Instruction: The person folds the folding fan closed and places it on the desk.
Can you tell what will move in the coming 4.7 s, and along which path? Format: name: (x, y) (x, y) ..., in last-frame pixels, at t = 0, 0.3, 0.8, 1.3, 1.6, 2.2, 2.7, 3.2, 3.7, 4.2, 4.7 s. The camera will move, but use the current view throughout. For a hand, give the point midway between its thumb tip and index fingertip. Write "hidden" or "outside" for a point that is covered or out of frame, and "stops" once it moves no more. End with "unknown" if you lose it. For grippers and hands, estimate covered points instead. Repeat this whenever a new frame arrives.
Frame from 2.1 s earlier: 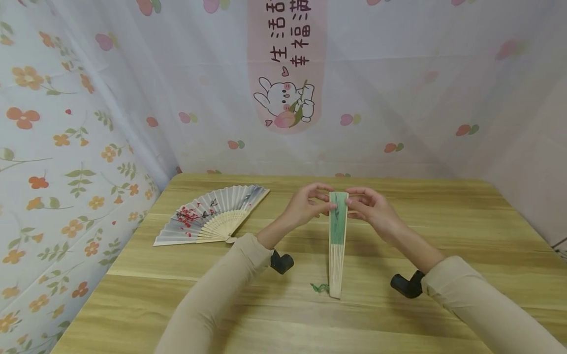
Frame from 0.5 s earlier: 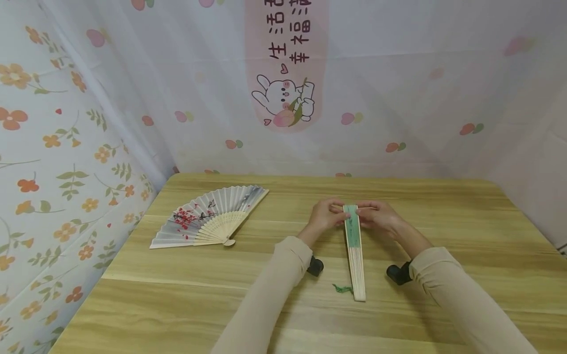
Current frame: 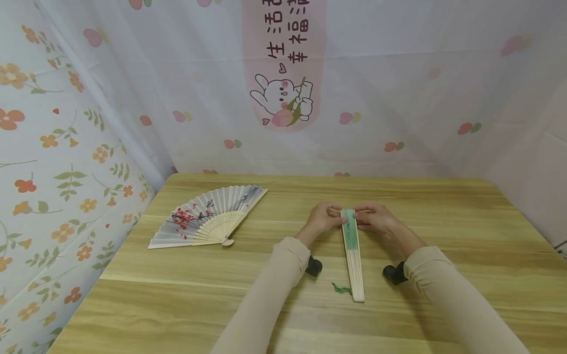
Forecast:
left hand: (348, 215) (347, 218) (346, 220) (346, 222) (346, 221) (347, 220) (334, 222) (301, 205) (218, 201) (162, 215) (153, 227)
right hand: (357, 213) (356, 214) (356, 216) (356, 218) (356, 217) (357, 216) (353, 217) (354, 214) (331, 207) (292, 198) (274, 203)

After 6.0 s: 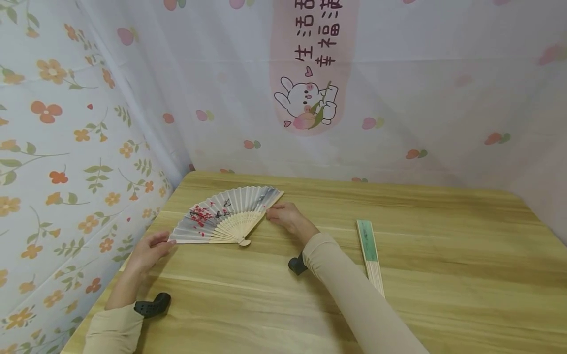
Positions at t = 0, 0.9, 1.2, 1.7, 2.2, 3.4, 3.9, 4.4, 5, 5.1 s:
white folding fan with red blossoms: (232, 215) (232, 215) (233, 215) (234, 217) (236, 220) (239, 218) (242, 218) (248, 216) (261, 208) (265, 204)
left hand: (172, 238) (174, 241) (174, 243) (174, 245) (175, 246) (174, 239) (177, 236) (180, 233) (186, 227) (189, 226)
right hand: (271, 211) (271, 209) (272, 209) (272, 208) (274, 209) (279, 213) (284, 215) (292, 216) (314, 212) (320, 211)

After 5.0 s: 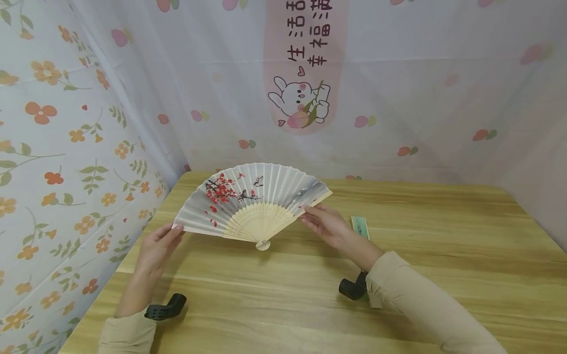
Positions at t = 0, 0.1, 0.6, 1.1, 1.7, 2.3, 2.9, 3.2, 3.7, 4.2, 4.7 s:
white folding fan with red blossoms: (256, 205) (260, 201) (277, 192) (291, 185) (308, 185) (313, 185) (314, 187) (314, 188) (312, 194) (313, 198) (316, 201)
left hand: (183, 226) (185, 224) (198, 217) (209, 212) (225, 204) (229, 201) (236, 202) (236, 200) (237, 198) (240, 197) (246, 198)
right hand: (309, 209) (314, 207) (335, 207) (352, 206) (369, 209) (374, 209) (376, 208) (376, 209) (369, 209) stops

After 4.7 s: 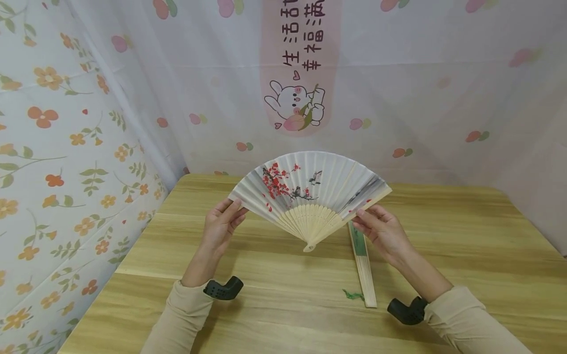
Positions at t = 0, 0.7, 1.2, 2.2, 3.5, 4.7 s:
white folding fan with red blossoms: (310, 202) (313, 208) (315, 214) (319, 223) (319, 230) (320, 236)
left hand: (242, 199) (250, 200) (259, 198) (273, 201) (284, 202) (293, 202)
right hand: (364, 213) (364, 214) (362, 214) (357, 219) (349, 220) (343, 225)

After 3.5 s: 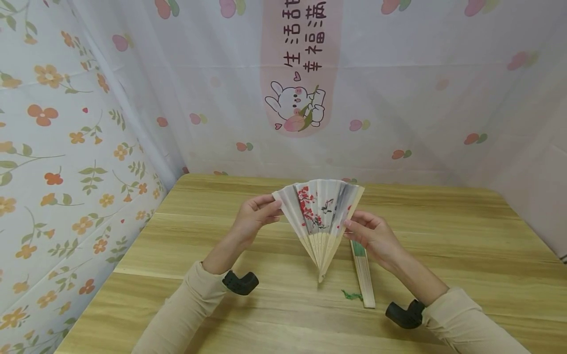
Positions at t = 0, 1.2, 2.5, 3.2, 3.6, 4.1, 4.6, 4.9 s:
white folding fan with red blossoms: (319, 231) (320, 237) (319, 244) (320, 246) (318, 248) (314, 251) stops
left hand: (284, 202) (293, 203) (298, 205) (302, 210) (304, 212) stops
right hand: (349, 221) (343, 226) (335, 230) (335, 231) (333, 233) stops

